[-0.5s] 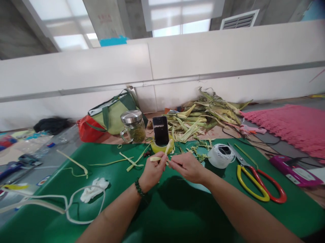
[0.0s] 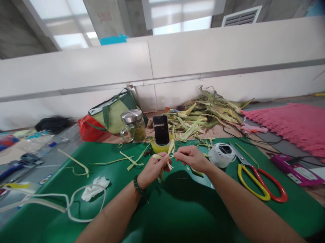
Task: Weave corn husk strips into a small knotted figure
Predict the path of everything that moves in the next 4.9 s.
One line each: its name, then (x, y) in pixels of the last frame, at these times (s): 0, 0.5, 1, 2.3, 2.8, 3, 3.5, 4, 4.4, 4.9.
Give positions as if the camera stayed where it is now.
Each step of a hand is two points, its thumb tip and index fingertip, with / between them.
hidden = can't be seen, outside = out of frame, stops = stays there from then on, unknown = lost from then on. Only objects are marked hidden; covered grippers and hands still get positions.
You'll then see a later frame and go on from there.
left hand: (172, 154)/(170, 164) (168, 151)/(164, 161) (168, 151)/(165, 162) (170, 160)/(169, 163) (172, 156)/(172, 160) (174, 157)/(173, 163) (173, 157)/(172, 162) (172, 157)/(170, 159) (170, 156)/(165, 165) (169, 153)/(166, 163)
right hand: (174, 154)/(179, 163) (170, 160)/(181, 170) (165, 160)/(169, 170) (172, 155)/(181, 163) (176, 150)/(174, 150) (174, 152)/(171, 152) (177, 149)/(174, 149) (172, 155)/(173, 160) (170, 162)/(176, 169) (174, 154)/(174, 157)

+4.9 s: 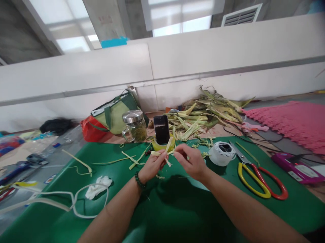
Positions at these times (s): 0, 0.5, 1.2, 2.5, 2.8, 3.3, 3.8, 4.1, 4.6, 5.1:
knotted corn husk figure: (166, 155) (168, 155) (170, 155) (176, 157) (177, 157) (173, 156) (172, 156) (172, 155) (175, 159) (176, 157)
left hand: (170, 151)/(166, 162) (171, 155)/(171, 157) (172, 153)/(171, 156) (182, 165)/(181, 161) (177, 164)/(176, 161) (175, 158)/(176, 163) (174, 155)/(171, 164) (176, 159)/(175, 163) (179, 163)/(174, 171) (178, 160)/(179, 169)
right hand: (174, 153)/(174, 155) (179, 146)/(179, 147) (173, 151)/(175, 157) (173, 149)/(179, 154) (173, 148)/(180, 153) (171, 151)/(177, 157) (169, 156)/(180, 164) (174, 149)/(177, 154) (169, 157)/(179, 162) (174, 151)/(182, 156)

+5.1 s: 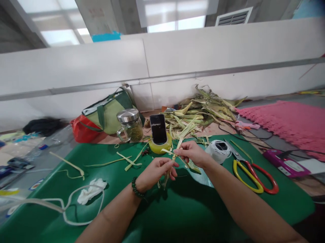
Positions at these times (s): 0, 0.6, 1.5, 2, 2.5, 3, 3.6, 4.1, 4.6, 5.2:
knotted corn husk figure: (174, 157) (174, 159) (175, 158) (174, 156) (171, 158) (169, 158) (167, 159) (171, 157) (169, 157) (168, 157)
left hand: (177, 160)/(177, 169) (180, 164)/(177, 171) (180, 160)/(178, 167) (178, 162)/(176, 168) (177, 161)/(180, 165) (176, 161)/(175, 165) (172, 156)/(173, 161) (175, 163)/(176, 163) (176, 159)/(175, 159) (173, 158)/(173, 160)
right hand: (172, 151)/(180, 156) (170, 158)/(180, 160) (171, 155)/(179, 158) (172, 152)/(179, 157) (169, 156)/(174, 157) (172, 151)/(173, 138) (175, 145)/(178, 150) (171, 149)/(179, 157) (168, 153)/(174, 160) (170, 151)/(173, 156)

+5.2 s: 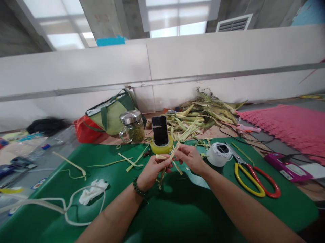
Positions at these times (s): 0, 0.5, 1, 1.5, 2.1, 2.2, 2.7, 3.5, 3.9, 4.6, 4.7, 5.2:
knotted corn husk figure: (170, 159) (170, 159) (165, 156) (149, 146) (150, 149) (151, 157) (163, 177) (164, 176) stops
pale green corn husk strip: (138, 160) (138, 160) (138, 160) (138, 160) (138, 160) (138, 160) (138, 160) (132, 162) (158, 148) (168, 158) (172, 162) (190, 185)
left hand: (175, 160)/(175, 161) (174, 160)/(174, 162) (169, 155)/(168, 157) (154, 145)/(153, 142) (156, 148)/(152, 150) (160, 156)/(157, 157) (168, 167)/(159, 173) unknown
right hand: (172, 152)/(174, 158) (178, 143)/(179, 155) (181, 140)/(177, 147) (187, 137)/(184, 141) (186, 143)/(188, 149) (188, 142)/(188, 147) (171, 146)/(172, 150) (143, 154)/(142, 155) (166, 137)/(164, 142) (180, 175)/(173, 174) (183, 180)/(176, 180) (193, 196)/(189, 199)

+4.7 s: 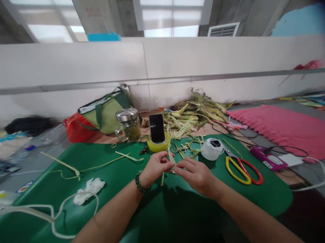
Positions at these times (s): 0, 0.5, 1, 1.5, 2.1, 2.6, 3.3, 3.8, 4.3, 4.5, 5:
pale green corn husk strip: (171, 157) (191, 179) (187, 174) (182, 168) (183, 172) (186, 176) (188, 173) stops
left hand: (178, 164)/(175, 157) (181, 185)/(183, 184) (185, 192)/(186, 193) (185, 188)/(184, 192) (182, 191)/(184, 193) (183, 188)/(183, 192) (184, 189)/(183, 193) (183, 188)/(182, 192) (184, 187)/(182, 192) (184, 188)/(183, 192) (182, 187)/(183, 190)
right hand: (181, 173)/(174, 173) (190, 189)/(186, 192) (190, 188)/(187, 192) (188, 188)/(188, 190) (190, 187)/(188, 189) (191, 188)/(189, 189) (189, 187)/(190, 191) (190, 186)/(190, 192) (189, 187)/(190, 191) (189, 188)/(190, 191) (189, 187)/(189, 189)

